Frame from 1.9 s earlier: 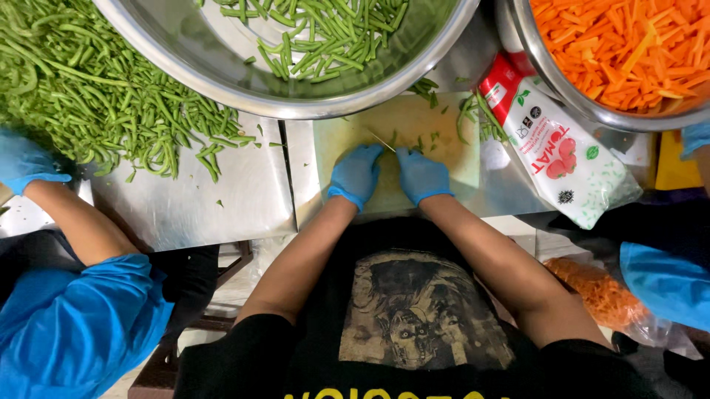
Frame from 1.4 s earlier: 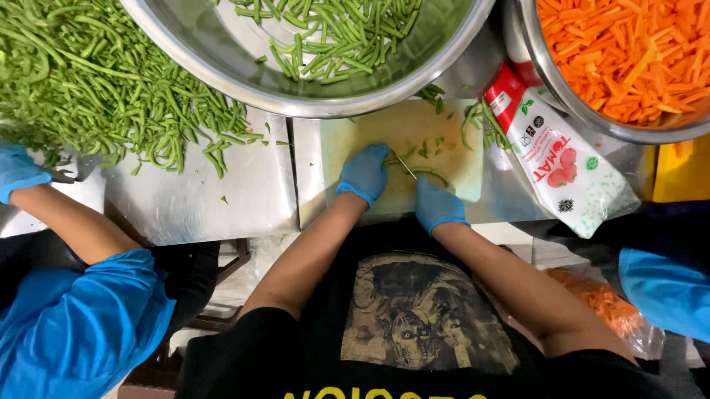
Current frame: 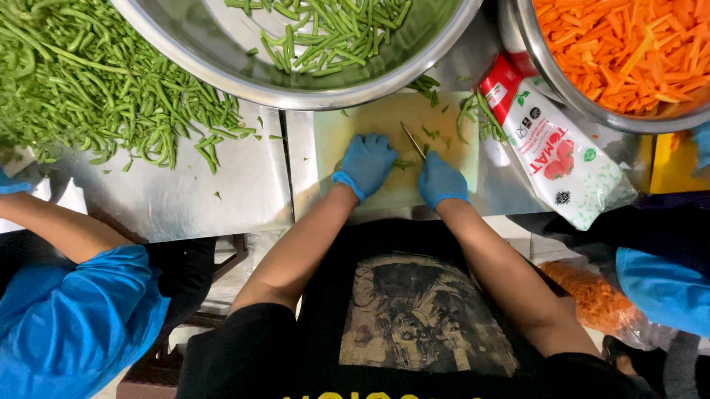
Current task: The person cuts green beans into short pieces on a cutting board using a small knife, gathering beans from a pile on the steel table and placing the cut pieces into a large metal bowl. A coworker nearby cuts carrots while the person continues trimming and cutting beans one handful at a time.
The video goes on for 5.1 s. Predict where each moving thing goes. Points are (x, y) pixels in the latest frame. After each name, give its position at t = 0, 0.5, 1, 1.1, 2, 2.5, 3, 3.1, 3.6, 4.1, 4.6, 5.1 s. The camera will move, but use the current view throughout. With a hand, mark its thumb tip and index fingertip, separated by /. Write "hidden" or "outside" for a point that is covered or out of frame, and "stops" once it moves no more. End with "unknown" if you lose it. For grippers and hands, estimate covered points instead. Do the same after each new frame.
small knife: (417, 146) (399, 149) (401, 151) (405, 155) (407, 152) (407, 152) (406, 151) (406, 152) (406, 153) (488, 107) (507, 134) (505, 135)
green bean: (402, 164) (391, 146) (392, 147) (393, 150) (381, 160) (369, 154) (356, 151) (361, 153) hidden hidden hidden hidden
left hand: (389, 160)/(390, 158) (385, 159)/(383, 148) (387, 153)/(385, 146) (385, 154)/(384, 147) (378, 165)/(380, 149) (362, 157)/(369, 141) (362, 159)/(369, 140) (368, 161)/(373, 139) (345, 70)/(289, 23) (421, 185)/(442, 154) (462, 135)/(476, 124) (395, 136)/(395, 126)
right hand: (425, 165)/(430, 155) (412, 171)/(413, 168) (418, 172)/(417, 167) (422, 179)/(422, 174) (417, 174)/(422, 171) (414, 171)/(420, 167) (414, 172)/(420, 168) (414, 173)/(420, 169) (415, 175)/(420, 168) (486, 122)/(494, 104) (479, 133)/(486, 125) (481, 138)/(489, 131)

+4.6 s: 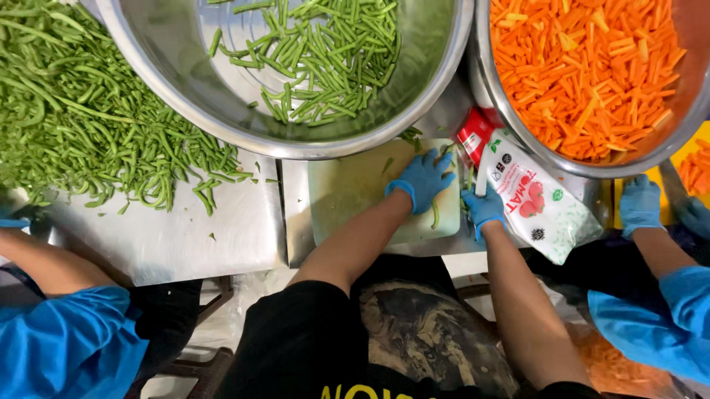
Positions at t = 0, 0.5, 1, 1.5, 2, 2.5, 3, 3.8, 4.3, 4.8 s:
small knife: (480, 183) (479, 183) (477, 176) (415, 184) (395, 185) (375, 183) (366, 203) (357, 199) (339, 188) (380, 196)
green bean: hidden hidden hidden hidden (208, 154) (343, 194) (345, 193) (333, 206) (340, 190) (327, 202)
green bean: hidden hidden hidden (196, 182) (362, 182) stops
left hand: (440, 184)/(452, 174) (381, 186)/(380, 176) (212, 184)/(201, 176) (221, 185)/(212, 175) (228, 165)/(218, 158) (343, 204)/(338, 196) (344, 197)/(337, 190) (339, 204)/(334, 201) (341, 198)/(333, 194) (325, 210)/(322, 205)
right hand: (456, 182)/(462, 174) (458, 186)/(465, 179) (459, 186)/(465, 181) (417, 203)/(425, 198) (398, 207)/(399, 200) (379, 202)/(387, 202) (386, 216)/(386, 212) (375, 217)/(377, 208) (359, 204)/(360, 199) (386, 207)/(391, 200)

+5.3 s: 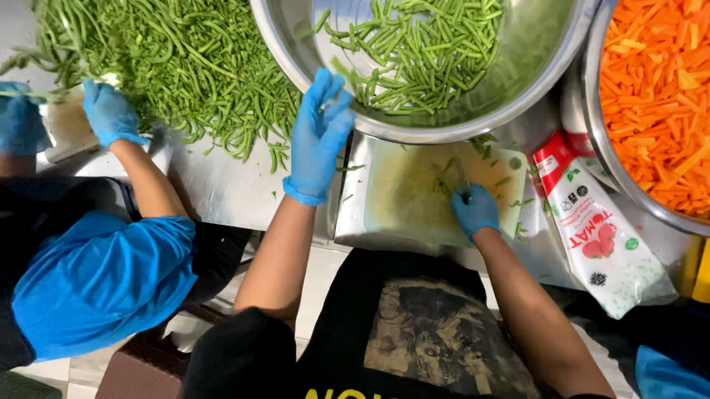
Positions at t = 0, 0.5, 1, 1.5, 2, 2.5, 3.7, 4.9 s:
small knife: (463, 183) (446, 190) (428, 207) (459, 211) (424, 212) (436, 221) (400, 234) (400, 234)
green bean: (446, 172) (433, 193) (425, 208) (415, 203) (418, 209) (424, 192) hidden hidden
left hand: (339, 121)/(327, 96) (408, 210)/(409, 201) (429, 213)/(431, 205) (419, 206)/(417, 196) (412, 214)/(405, 213) (413, 201)/(409, 200) (377, 200)/(376, 164) (389, 208)/(395, 186)
right hand: (451, 188)/(459, 188) (440, 201)/(444, 197) (440, 230)/(443, 226) (463, 233)/(469, 232) (442, 237)/(441, 233) (448, 239)/(451, 237) (441, 217)/(466, 188) (520, 192)/(526, 184)

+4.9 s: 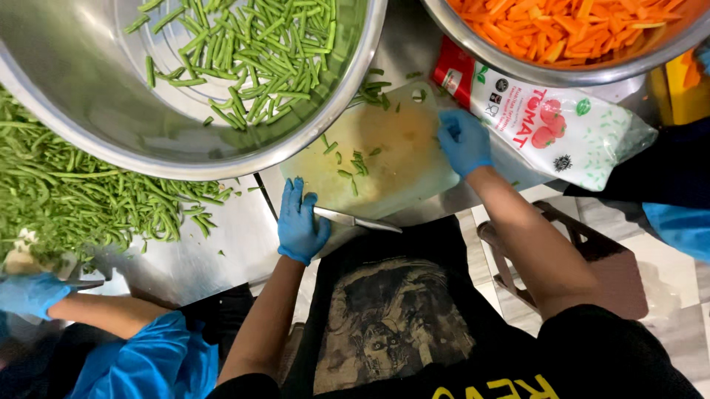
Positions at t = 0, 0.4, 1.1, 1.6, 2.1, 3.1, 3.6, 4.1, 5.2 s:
curved green bean: (258, 209) (258, 209) (258, 209) (258, 209) (258, 209) (258, 209) (258, 209) (239, 192) (215, 207)
small bunch of green beans: (372, 93) (358, 105) (428, 122) (436, 152) (343, 167) (313, 162) (320, 158) (304, 162) (333, 175)
left hand: (323, 215)/(313, 195) (330, 224)/(322, 204) (389, 176)/(379, 153) (325, 156)/(319, 158) (291, 198)/(283, 180) (231, 200)/(211, 182) (207, 198)/(190, 185) (221, 192)/(228, 190) (184, 198)/(196, 192)
right hand: (436, 128)/(439, 116) (358, 116)/(356, 77) (406, 124)/(412, 116) (418, 156)/(421, 147) (331, 181)/(335, 177) (309, 173)/(302, 167) (318, 170)/(309, 158) (306, 171)/(298, 165) (320, 177)/(307, 169)

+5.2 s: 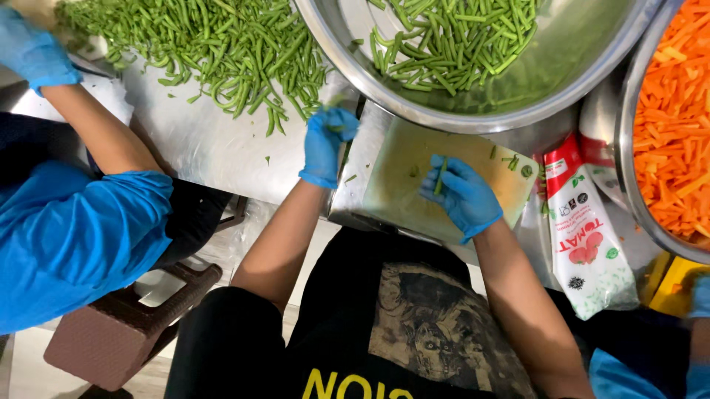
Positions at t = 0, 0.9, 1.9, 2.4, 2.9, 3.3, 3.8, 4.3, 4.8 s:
small knife: (386, 226) (386, 226) (389, 239) (427, 194) (397, 171) (419, 198) (441, 194) (436, 222) (523, 233)
curved green bean: (336, 127) (369, 162) (378, 162) (395, 168) (389, 183) (384, 167) (414, 197) hidden hidden
left hand: (328, 101)/(341, 105) (372, 162)/(389, 155) (373, 153)/(383, 145) (387, 175)/(385, 172) (392, 172)/(378, 176) (389, 174)/(376, 179) (418, 185)/(414, 178) (401, 189)/(409, 163) (423, 218)/(448, 183)
right hand: (444, 172)/(433, 157) (412, 215)/(413, 199) (417, 244)/(408, 238) (443, 226)/(432, 210) (409, 191)/(413, 195) (432, 213)/(438, 215) (449, 210)/(449, 215) (448, 232)/(454, 231) (513, 228)/(519, 236)

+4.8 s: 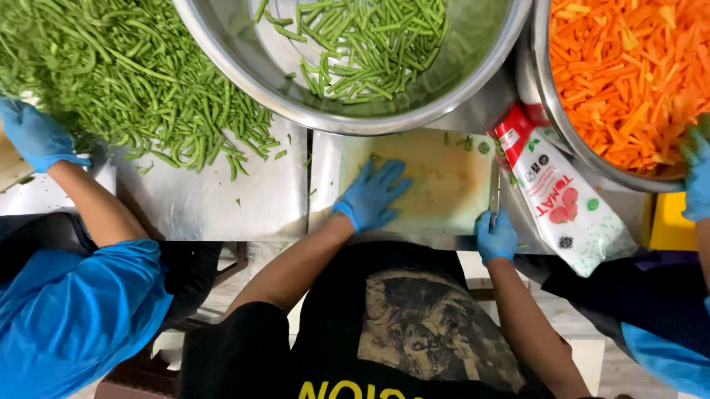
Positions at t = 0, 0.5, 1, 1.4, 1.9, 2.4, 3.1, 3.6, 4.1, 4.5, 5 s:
small knife: (495, 205) (466, 193) (490, 179) (517, 195) (517, 195) (517, 195) (517, 195) (517, 195) (517, 195) (498, 194) (435, 195)
short green bean pieces: hidden hidden hidden hidden hidden (419, 157) (391, 182) (377, 179) (400, 187) (406, 185) (414, 174)
left hand: (394, 216)/(408, 177) (301, 168)/(279, 143) (392, 212)/(396, 171) (345, 185)/(323, 150) (437, 141)/(441, 105) (418, 171)/(417, 159) (379, 218)/(393, 188) (393, 209)/(403, 184) (401, 186)/(401, 169) (406, 193)/(408, 177) (417, 188)/(414, 169)
right hand: (481, 203)/(491, 209) (453, 206)/(466, 202) (481, 181)/(488, 174) (476, 202)/(506, 182) (468, 209)/(489, 193) (468, 155)/(497, 133) (437, 148)/(435, 144) (376, 180)/(373, 165) (492, 192)/(508, 177) (501, 210)/(509, 197) (446, 214)/(453, 207)

